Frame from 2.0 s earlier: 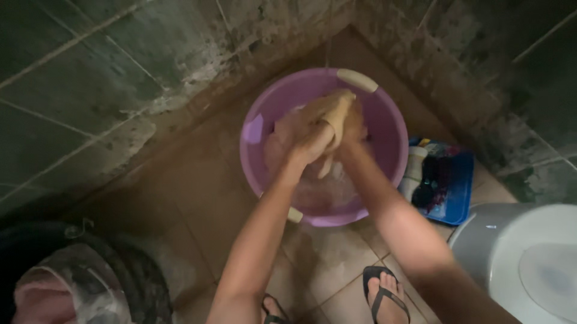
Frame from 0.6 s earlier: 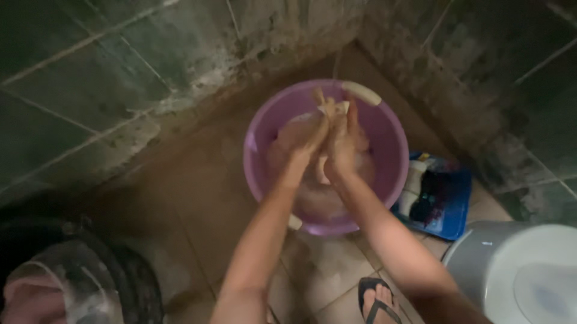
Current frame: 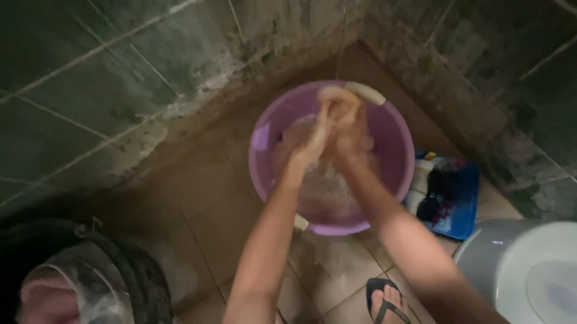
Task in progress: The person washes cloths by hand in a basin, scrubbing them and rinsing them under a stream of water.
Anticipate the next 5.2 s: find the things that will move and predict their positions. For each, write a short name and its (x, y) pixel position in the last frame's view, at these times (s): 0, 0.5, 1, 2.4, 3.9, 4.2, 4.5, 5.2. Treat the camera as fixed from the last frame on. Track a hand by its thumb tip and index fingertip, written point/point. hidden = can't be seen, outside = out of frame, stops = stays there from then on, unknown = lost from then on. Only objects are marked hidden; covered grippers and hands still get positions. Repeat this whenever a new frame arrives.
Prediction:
yellow cloth: (330, 112) (316, 135) (327, 145) (317, 130) (351, 109) (308, 90) (314, 132) (340, 126)
white soap bar: (335, 118) (329, 131) hidden (327, 115) hidden (441, 206) stops
left hand: (325, 107)/(331, 105) (321, 128)/(322, 123) (332, 126)/(332, 122) (327, 124)/(328, 120) (387, 61)/(370, 68) (291, 35)/(295, 48) (317, 119)/(319, 125) (349, 95)/(349, 105)
right hand: (343, 104)/(334, 99) (326, 131)/(328, 121) (342, 122)/(337, 120) (325, 120)/(331, 110) (407, 104)/(406, 89) (331, 109)/(331, 92) (309, 120)/(315, 109) (361, 93)/(348, 92)

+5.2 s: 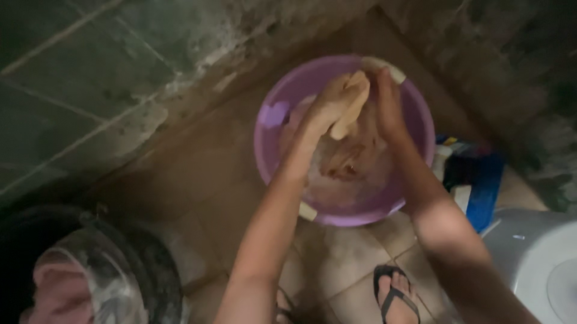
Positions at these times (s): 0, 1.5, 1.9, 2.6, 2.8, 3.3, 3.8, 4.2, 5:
yellow cloth: (352, 115) (333, 148) (332, 173) (314, 111) (326, 126) (336, 126) (325, 130) (320, 124) (361, 89)
left hand: (363, 80)/(362, 92) (292, 135)/(290, 135) (303, 151)/(297, 151) (297, 91)/(302, 85) (316, 118)/(318, 115) (338, 116)/(345, 116) (289, 110)/(270, 103) (335, 140)/(336, 144) (330, 92)/(332, 91)
right hand: (377, 77)/(362, 76) (354, 139)/(359, 140) (333, 166)/(340, 163) (336, 119)/(335, 112) (321, 126)/(323, 125) (333, 113)/(335, 125) (388, 112)/(383, 112) (355, 147)/(360, 147) (397, 79)/(396, 88)

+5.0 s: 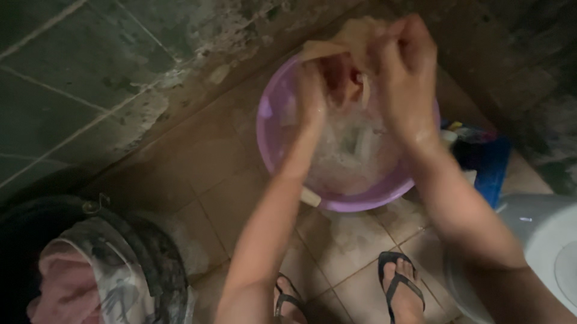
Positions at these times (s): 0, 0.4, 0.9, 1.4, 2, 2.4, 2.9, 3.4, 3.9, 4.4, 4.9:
yellow cloth: (347, 56) (337, 106) (340, 42) (361, 120) (324, 71) (336, 71) (319, 77) (345, 75) (320, 79) (342, 75) (336, 78)
white soap bar: (470, 178) (470, 178) (447, 132) (427, 90) (340, 45) (348, 25) (334, 52) (336, 54) (338, 56) hidden hidden
left hand: (317, 65)/(320, 64) (344, 92)/(349, 84) (325, 67)/(321, 59) (347, 107)/(356, 110) (340, 66)/(348, 60) (337, 67)/(344, 61) (332, 65)/(338, 58) (338, 77)/(343, 71) (328, 73)/(332, 66) (316, 75)/(315, 73) (323, 70)/(325, 67)
right hand: (378, 36)/(378, 47) (325, 142)/(328, 135) (451, 165)/(462, 154) (428, 100)/(437, 94) (351, 53)/(351, 38) (355, 20)/(335, 13) (345, 56)/(342, 42) (353, 54)/(355, 42) (345, 60)/(348, 48) (349, 76)/(350, 72) (370, 54)/(373, 44)

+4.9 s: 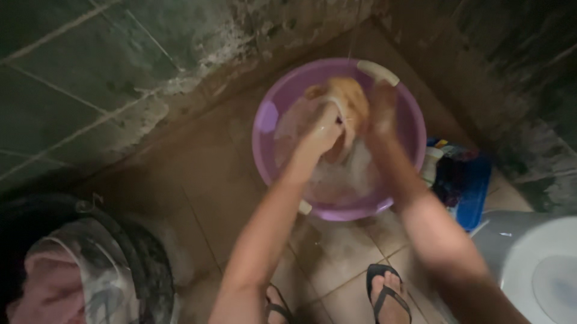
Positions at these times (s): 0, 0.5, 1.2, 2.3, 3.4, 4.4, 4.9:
yellow cloth: (344, 106) (344, 111) (358, 105) (329, 107) (339, 114) (311, 91) (343, 128)
white soap bar: hidden hidden hidden hidden hidden (388, 101) (407, 112)
left hand: (333, 99)/(335, 95) (344, 102)/(342, 88) (353, 110)/(358, 106) (334, 116)/(338, 114) (323, 103)/(327, 100) (326, 118)/(329, 115) (320, 125)/(331, 124)
right hand: (379, 88)/(381, 79) (362, 84)/(369, 72) (366, 79)/(365, 69) (341, 99)/(342, 88) (371, 113)/(357, 109) (386, 104)/(384, 102) (404, 114)/(399, 111)

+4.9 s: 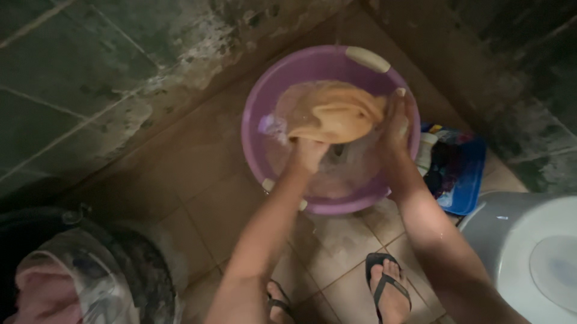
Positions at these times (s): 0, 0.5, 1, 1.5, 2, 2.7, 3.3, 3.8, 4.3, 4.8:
yellow cloth: (335, 113) (331, 86) (338, 90) (321, 94) (333, 108) (337, 118) (332, 93) (332, 90) (327, 99) (343, 97)
white soap bar: (400, 94) (385, 89) (379, 65) (325, 70) (350, 60) (352, 76) (349, 56) (348, 59) (347, 63) (415, 122)
left hand: (312, 111)/(323, 109) (320, 91)/(325, 88) (333, 83)/(343, 80) (338, 86)/(348, 82) (342, 90)/(353, 86) (336, 108)/(346, 105) (332, 97)/(343, 92) (333, 93)/(344, 87) (329, 97)/(341, 92) (335, 95)/(348, 90)
right hand: (397, 96)/(393, 93) (386, 89)/(382, 88) (376, 68)/(371, 63) (348, 68)/(335, 55) (345, 67)/(355, 51) (355, 77)/(351, 67) (355, 62)/(352, 53) (339, 78)/(338, 68) (342, 71)/(342, 66) (349, 63)/(346, 63)

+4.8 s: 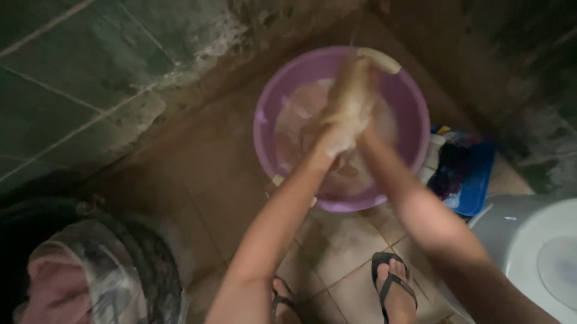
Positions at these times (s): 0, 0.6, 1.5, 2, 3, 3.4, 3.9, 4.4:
yellow cloth: (348, 101) (352, 114) (343, 134) (339, 110) (333, 114) (339, 102) (343, 92) (351, 98)
white soap bar: (415, 122) (466, 168) (455, 185) stops
left hand: (341, 99)/(353, 94) (340, 95)/(355, 90) (332, 122)/(345, 116) (335, 105)/(348, 98) (335, 93)/(347, 94) (330, 85)/(343, 86) (311, 71)/(323, 68) (339, 93)/(349, 91)
right hand: (355, 67)/(352, 67) (472, 150)/(480, 155) (353, 110)/(349, 110) (345, 69)/(345, 72) (334, 75)/(342, 87) (351, 65)/(350, 75) (374, 88)/(362, 74) (380, 56)/(372, 59)

